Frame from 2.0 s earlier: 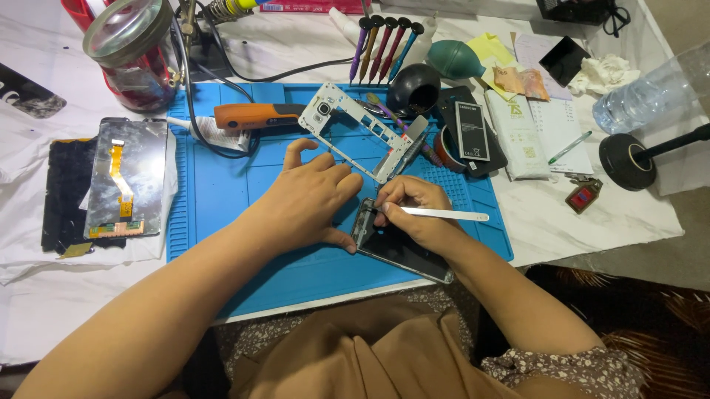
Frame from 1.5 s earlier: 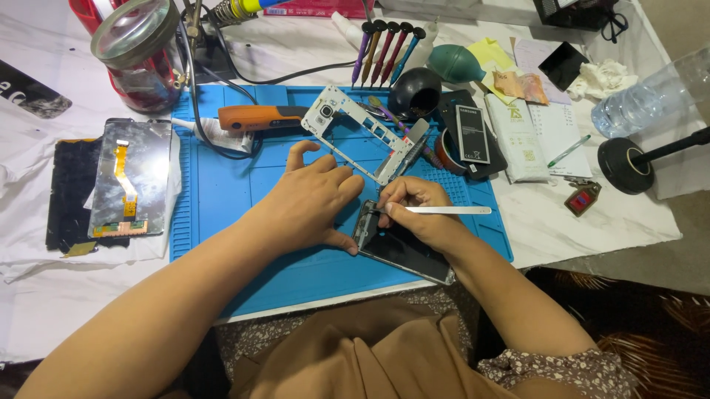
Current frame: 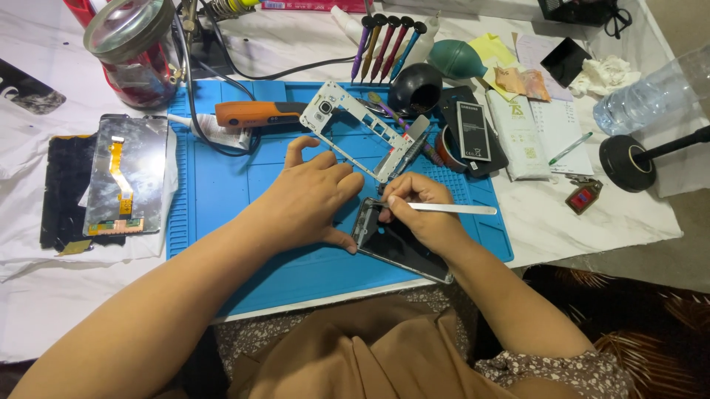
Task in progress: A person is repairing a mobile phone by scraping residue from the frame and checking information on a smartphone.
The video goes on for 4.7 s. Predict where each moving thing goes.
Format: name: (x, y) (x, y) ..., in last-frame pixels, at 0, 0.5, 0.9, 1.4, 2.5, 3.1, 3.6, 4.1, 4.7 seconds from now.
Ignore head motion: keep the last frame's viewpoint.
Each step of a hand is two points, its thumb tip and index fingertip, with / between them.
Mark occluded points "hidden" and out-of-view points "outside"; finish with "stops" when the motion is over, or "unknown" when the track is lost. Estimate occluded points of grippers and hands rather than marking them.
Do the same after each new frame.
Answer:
silver metal tweezers: (439, 207) (432, 215) (436, 210) (434, 213) (433, 218) (438, 208) (434, 229) (451, 212) (436, 217)
left hand: (352, 256)/(346, 193) (352, 255)/(347, 194) (354, 257)/(347, 194) (353, 255)/(346, 194) (353, 255)/(346, 194) (353, 255)/(346, 196) (367, 211)/(358, 203) (345, 186)/(341, 187) (328, 175)/(337, 166)
right hand: (388, 199)/(389, 204) (379, 206)/(382, 213) (381, 208)/(385, 214) (382, 205)/(386, 211) (379, 209)/(382, 216) (384, 211)/(387, 216) (384, 213)/(389, 210) (413, 191)/(416, 191) (382, 203)/(388, 200)

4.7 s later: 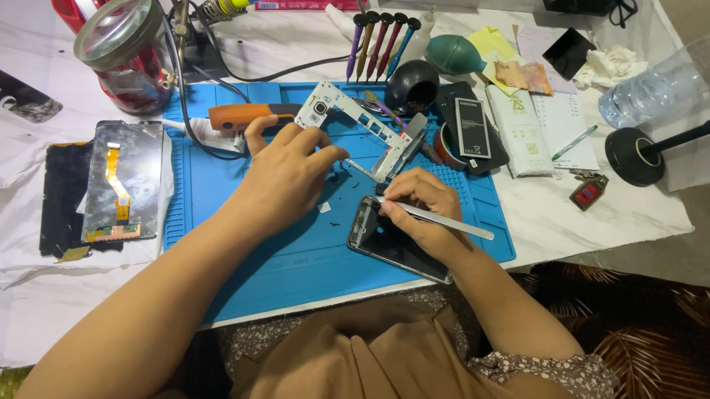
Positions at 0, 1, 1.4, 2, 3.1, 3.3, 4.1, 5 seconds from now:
silver metal tweezers: (434, 217) (431, 217) (429, 217) (426, 198) (428, 213) (429, 214) (430, 214) (448, 192)
left hand: (325, 176)/(333, 167) (355, 252)/(351, 199) (354, 257)/(351, 200) (355, 258)/(350, 201) (355, 253)/(354, 203) stops
right hand: (379, 204)/(385, 201) (375, 208)/(391, 212) (375, 210)/(389, 211) (377, 203)/(386, 203) (381, 208)/(382, 213) (379, 211)/(382, 215) (380, 213)/(381, 217) (417, 195)/(418, 193)

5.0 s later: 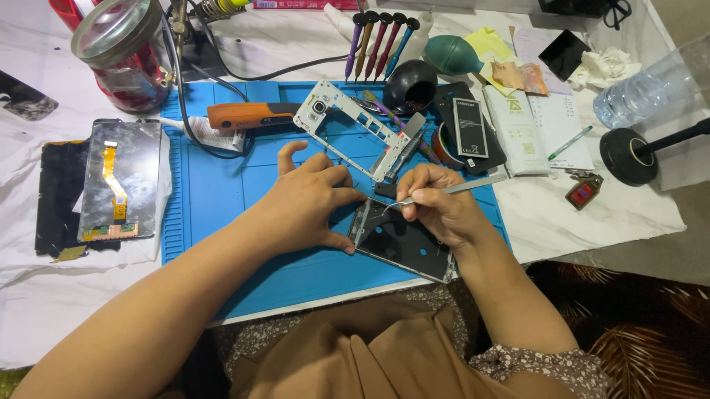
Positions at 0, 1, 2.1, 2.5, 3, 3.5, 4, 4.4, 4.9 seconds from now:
silver metal tweezers: (446, 191) (455, 213) (430, 208) (428, 208) (427, 220) (452, 191) (463, 210) (523, 233) (547, 254)
left hand: (353, 256)/(355, 201) (340, 179)/(331, 177) (354, 233)/(349, 204) (355, 236)/(349, 203) (356, 239)/(348, 204) (363, 235)/(357, 203) (355, 193)/(349, 193) (318, 158)/(329, 156) (338, 189)/(358, 193)
right hand: (415, 194)/(417, 192) (406, 194)/(411, 196) (380, 213)/(392, 207) (378, 212)/(390, 207) (377, 215)/(389, 215) (401, 193)/(422, 191) (420, 200)/(441, 200) (480, 212)/(499, 215) (505, 229)/(522, 235)

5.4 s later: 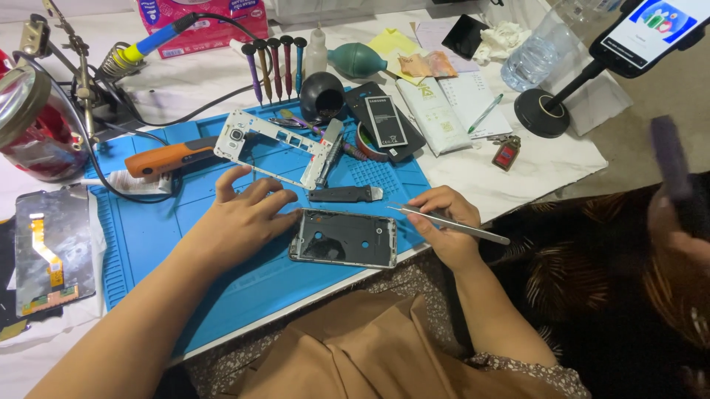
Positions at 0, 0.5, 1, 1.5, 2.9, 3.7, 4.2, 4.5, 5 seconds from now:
silver metal tweezers: (450, 224) (435, 225) (429, 230) (429, 232) (433, 251) (417, 285) (407, 274) (413, 275) (422, 267)
left hand: (285, 207)/(291, 214) (295, 209)/(291, 217) (297, 206)/(296, 215) (276, 203)/(272, 208) (250, 186)/(256, 186) (478, 232)/(521, 209) (558, 216)/(533, 211) (577, 231)/(564, 234) (349, 152)/(379, 167)
right hand: (409, 213)/(424, 213) (404, 218)/(419, 216) (391, 218)/(405, 220) (393, 222)/(404, 223) (393, 234)/(408, 228) (378, 241)/(383, 225) (378, 230)/(384, 218) (379, 237)/(387, 228) (393, 251)/(388, 231)

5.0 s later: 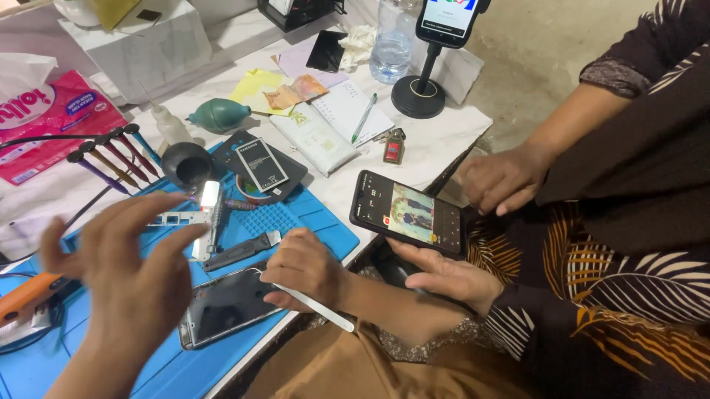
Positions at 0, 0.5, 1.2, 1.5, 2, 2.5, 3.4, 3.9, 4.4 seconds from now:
left hand: (165, 231)/(205, 232) (106, 276)/(135, 261) (151, 268)/(143, 294) (155, 269)/(147, 293) (159, 269)/(151, 295) (160, 269)/(150, 295) (148, 268)/(163, 277) stops
right hand: (266, 300)/(265, 278) (259, 301)/(263, 280) (255, 302)/(257, 282) stops

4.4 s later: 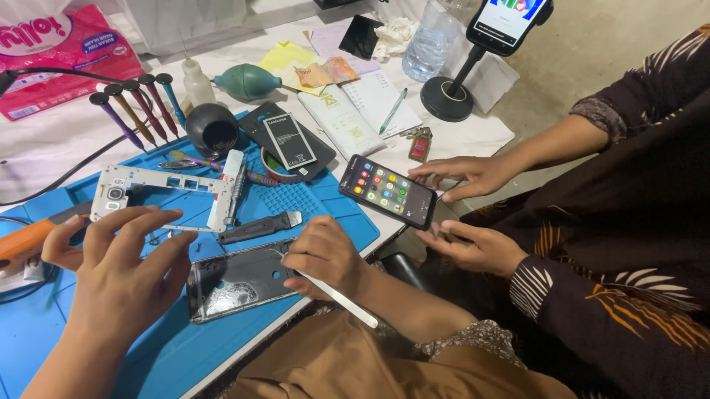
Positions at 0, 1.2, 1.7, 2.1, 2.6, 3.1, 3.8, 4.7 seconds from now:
silver metal tweezers: (331, 292) (329, 293) (328, 293) (328, 293) (327, 294) (282, 303) (208, 293) (211, 286)
left hand: (173, 233)/(189, 245) (173, 236)/(188, 248) (172, 236)/(188, 248) (173, 238)/(187, 247) (170, 237)/(188, 247) (262, 308)/(279, 296) (208, 285)/(217, 295) (214, 272)/(219, 285)
right hand: (287, 286)/(285, 266) (286, 286)/(284, 266) (284, 286)/(283, 266) (283, 288)/(282, 267) (283, 287)/(281, 267) (255, 260)/(267, 267) (372, 200)/(357, 192) (425, 205)/(391, 211)

